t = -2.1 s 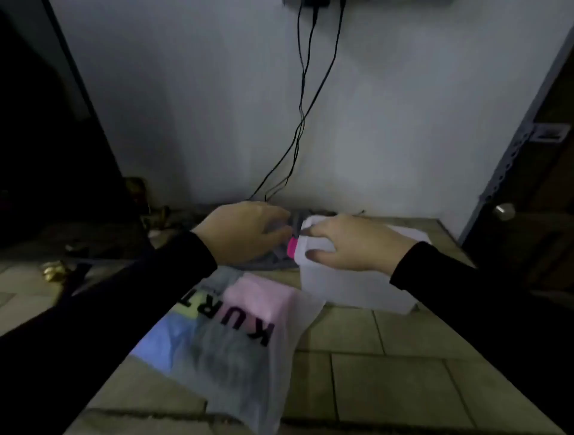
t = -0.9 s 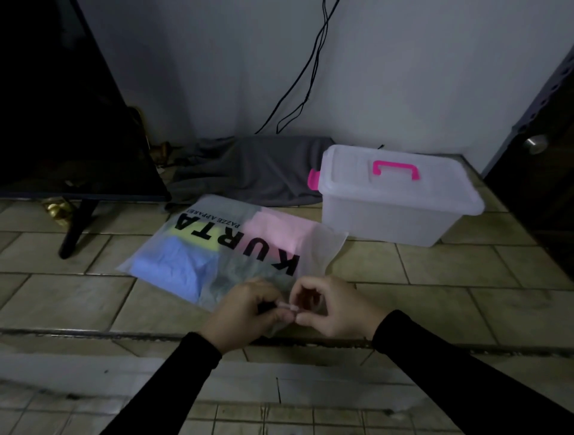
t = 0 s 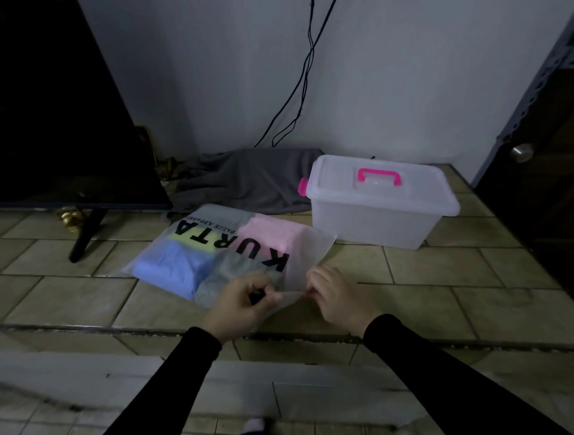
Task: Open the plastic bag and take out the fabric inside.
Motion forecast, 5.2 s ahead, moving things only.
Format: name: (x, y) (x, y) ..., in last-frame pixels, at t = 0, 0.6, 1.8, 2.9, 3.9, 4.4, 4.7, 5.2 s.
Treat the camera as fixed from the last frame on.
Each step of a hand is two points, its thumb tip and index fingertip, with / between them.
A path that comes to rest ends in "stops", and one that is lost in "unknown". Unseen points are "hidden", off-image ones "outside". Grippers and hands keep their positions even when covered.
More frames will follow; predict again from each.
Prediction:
translucent KURTA plastic bag: (229, 255) (228, 253) (269, 274) (283, 270) stops
red fabric roll: hidden hidden hidden hidden (378, 279) (422, 256) (418, 249) (419, 256)
light pink fabric roll: (265, 239) (265, 239) (292, 254) (320, 249) stops
light pink fabric roll: (274, 226) (274, 226) (294, 232) (319, 230) stops
lime green fabric roll: (197, 236) (197, 236) (230, 254) (256, 235) stops
blue fabric roll: (166, 273) (166, 273) (213, 302) (207, 277) stops
left hand: (285, 294)/(275, 304) (279, 257)/(273, 272) (198, 237)/(191, 253) (280, 259)/(247, 240) (277, 254)/(246, 233) stops
right hand: (309, 287)/(308, 290) (354, 240)/(354, 242) (342, 266)/(343, 285) (336, 263)/(339, 265) (354, 282)/(360, 284) (409, 267)/(433, 245) (378, 260)/(392, 245) (333, 302)/(334, 282)

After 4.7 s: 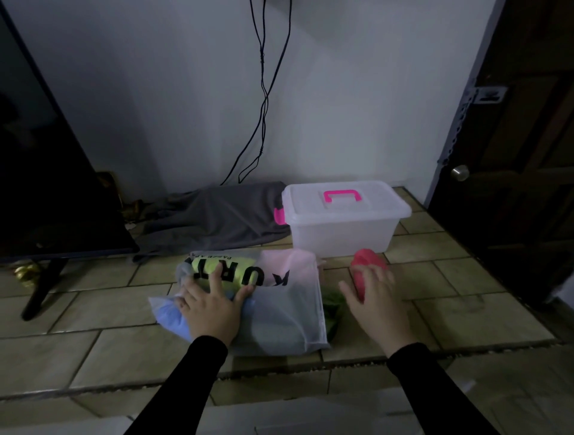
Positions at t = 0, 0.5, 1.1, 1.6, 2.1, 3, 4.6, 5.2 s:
red fabric roll: (368, 269) (369, 276) (369, 276) (378, 252) (407, 243) stops
dark green fabric roll: (332, 312) (326, 317) (349, 291) (358, 265) (416, 262) stops
light pink fabric roll: (289, 276) (289, 276) (289, 276) (289, 276) (289, 278) (350, 282) (393, 273) (393, 273)
light pink fabric roll: (287, 258) (287, 258) (287, 258) (287, 258) (287, 258) (287, 258) (281, 258) (338, 276)
left hand: (247, 285)/(215, 268) (247, 284)/(214, 266) (248, 285)/(214, 267) (248, 285)/(215, 268) (243, 273)/(217, 275) (243, 286)/(213, 271) (243, 275)/(213, 261) (242, 280)/(211, 267)
right hand: (341, 282)/(353, 267) (303, 329)/(303, 309) (347, 304)/(357, 276) (350, 285)/(364, 261) (305, 293)/(308, 281) (345, 300)/(361, 297) (313, 273)/(315, 262) (339, 292)/(347, 271)

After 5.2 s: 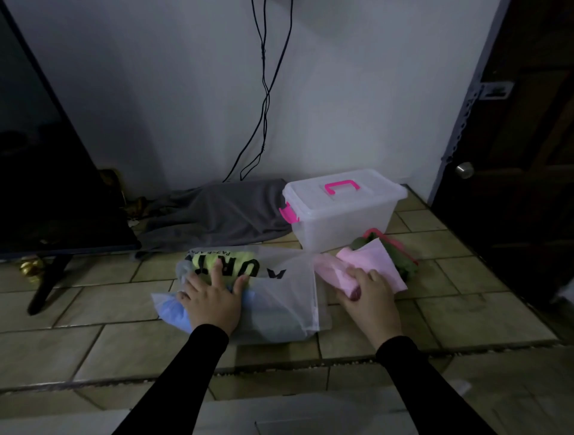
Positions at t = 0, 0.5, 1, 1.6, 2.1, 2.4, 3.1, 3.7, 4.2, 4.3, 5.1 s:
translucent KURTA plastic bag: (251, 296) (252, 295) (250, 295) (251, 297) (251, 297) (250, 298) (259, 300) (246, 288) (232, 291) (234, 286) (222, 277)
dark green fabric roll: (274, 323) (274, 323) (276, 322) (319, 293) (367, 268) (369, 260) (377, 262) stops
blue fabric roll: hidden hidden hidden hidden hidden hidden (230, 306) (262, 294) (277, 278) (286, 289) (294, 285)
lime green fabric roll: (224, 263) (224, 263) (224, 263) (224, 263) (224, 263) (224, 263) (239, 270) (295, 305) (298, 305) (300, 313) (313, 305)
blue fabric roll: (174, 312) (174, 312) (174, 312) (174, 312) (174, 312) (174, 312) (212, 326) (220, 316) (174, 315) stops
left hand: (242, 277)/(212, 264) (235, 276)/(215, 275) (232, 279)/(211, 268) (235, 278)/(212, 267) (236, 279)/(212, 269) (236, 282)/(211, 268) (180, 247)/(184, 259) (221, 238)/(200, 232) (217, 276)/(217, 271) (220, 271)/(205, 260) (252, 285)/(236, 275)
right hand: (339, 290)/(347, 269) (321, 286)/(320, 274) (296, 329)/(297, 308) (320, 303)/(330, 287) (361, 287)/(387, 260) (333, 274)/(344, 272) (339, 264)/(334, 279) (315, 272)/(311, 270) (294, 294)/(297, 275) (298, 301)/(301, 275) (301, 279)/(309, 262)

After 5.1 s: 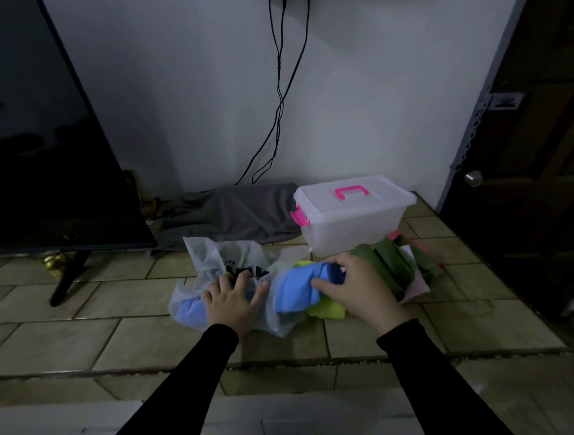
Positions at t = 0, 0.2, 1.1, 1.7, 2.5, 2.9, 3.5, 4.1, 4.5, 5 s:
blue fabric roll: (305, 285) (327, 261) (328, 285) (336, 268) (367, 301) stops
lime green fabric roll: (323, 305) (307, 300) (310, 298) (317, 283) (349, 255) stops
dark green fabric roll: hidden hidden hidden hidden (263, 267) (261, 259) (263, 269) (321, 265) (332, 274) (337, 267)
blue fabric roll: (194, 312) (194, 312) (194, 312) (194, 312) (194, 312) (194, 312) (194, 312) (194, 312) (194, 312) (209, 316)
left hand: (264, 284)/(248, 275) (270, 282)/(248, 271) (268, 283)/(246, 272) (267, 283)/(245, 271) (239, 270)/(236, 264) (235, 260)/(234, 257) (237, 273)/(234, 259) (240, 270)/(228, 261) (245, 273)/(227, 263) (209, 294)/(178, 302)
right hand: (312, 279)/(320, 264) (342, 258)/(355, 250) (334, 313)/(333, 293) (315, 308)/(320, 288) (279, 274)/(280, 282) (263, 263)/(272, 258) (254, 271)/(267, 273) (333, 264)/(348, 269) (337, 289)/(365, 255) (244, 277)/(266, 294)

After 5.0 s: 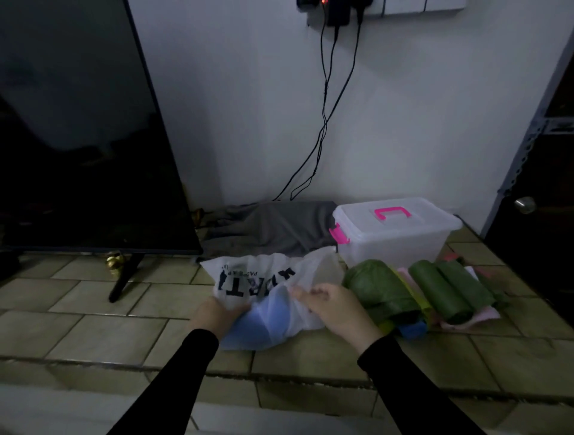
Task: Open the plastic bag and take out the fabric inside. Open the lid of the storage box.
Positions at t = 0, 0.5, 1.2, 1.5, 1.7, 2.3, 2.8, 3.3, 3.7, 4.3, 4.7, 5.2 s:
translucent KURTA plastic bag: (269, 296) (289, 268) (284, 282) (281, 286) (279, 287) (280, 285) (280, 284) (276, 284) (280, 287) (260, 273) (237, 277) (226, 266)
dark green fabric roll: hidden (327, 299) (319, 285) (314, 282) (310, 278) (326, 282) (335, 286) (345, 277) (345, 277) (345, 277) (345, 277) (337, 301)
blue fabric roll: (258, 325) (278, 286) (298, 300) (298, 300) (298, 300) (298, 300) (298, 300) (296, 292) (333, 285) (332, 300) (311, 296) (319, 301)
left hand: (250, 304)/(220, 309) (254, 235)/(247, 248) (291, 300)/(270, 278) (268, 299)/(260, 287) (265, 295)/(258, 282) (265, 302)/(253, 292) (269, 307)/(268, 289) (265, 309)/(268, 288) (264, 301)/(255, 289) (289, 314)/(295, 280) (273, 318)/(260, 303) (309, 274)/(302, 274)
right hand: (290, 290)/(308, 309) (341, 313)/(342, 326) (316, 305)/(302, 308) (321, 282)/(321, 285) (307, 280)/(306, 269) (321, 299)/(340, 288) (316, 282)/(325, 279) (295, 292)/(301, 272) (338, 293)/(345, 271) (319, 328)/(335, 306) (303, 320)/(314, 316) (338, 269)/(342, 268)

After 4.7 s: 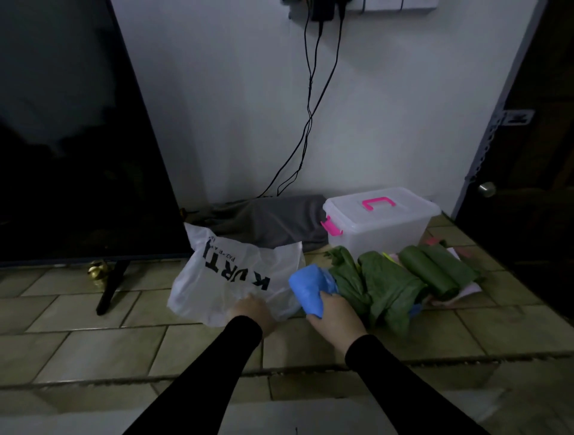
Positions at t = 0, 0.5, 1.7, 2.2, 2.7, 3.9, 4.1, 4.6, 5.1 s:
translucent KURTA plastic bag: (235, 276) (225, 266) stops
clear box lid with pink handle: (379, 209) (379, 209) (379, 211) (380, 215) (381, 205) (502, 232) (481, 229) (451, 226) (455, 227)
left hand: (276, 313)/(260, 300) (311, 267)/(303, 268) (339, 217)/(335, 216) (339, 216)/(333, 217) (344, 205)/(335, 211) (516, 243)/(518, 242) (510, 249)/(509, 248) (488, 247)/(486, 252) (491, 249)/(487, 245)
right hand: (308, 311)/(317, 306) (338, 260)/(341, 259) (415, 209)/(421, 208) (409, 217)/(422, 214) (417, 207)/(430, 192) (508, 231)/(515, 230) (496, 235)/(505, 228) (464, 231)/(477, 227) (456, 228)/(456, 221)

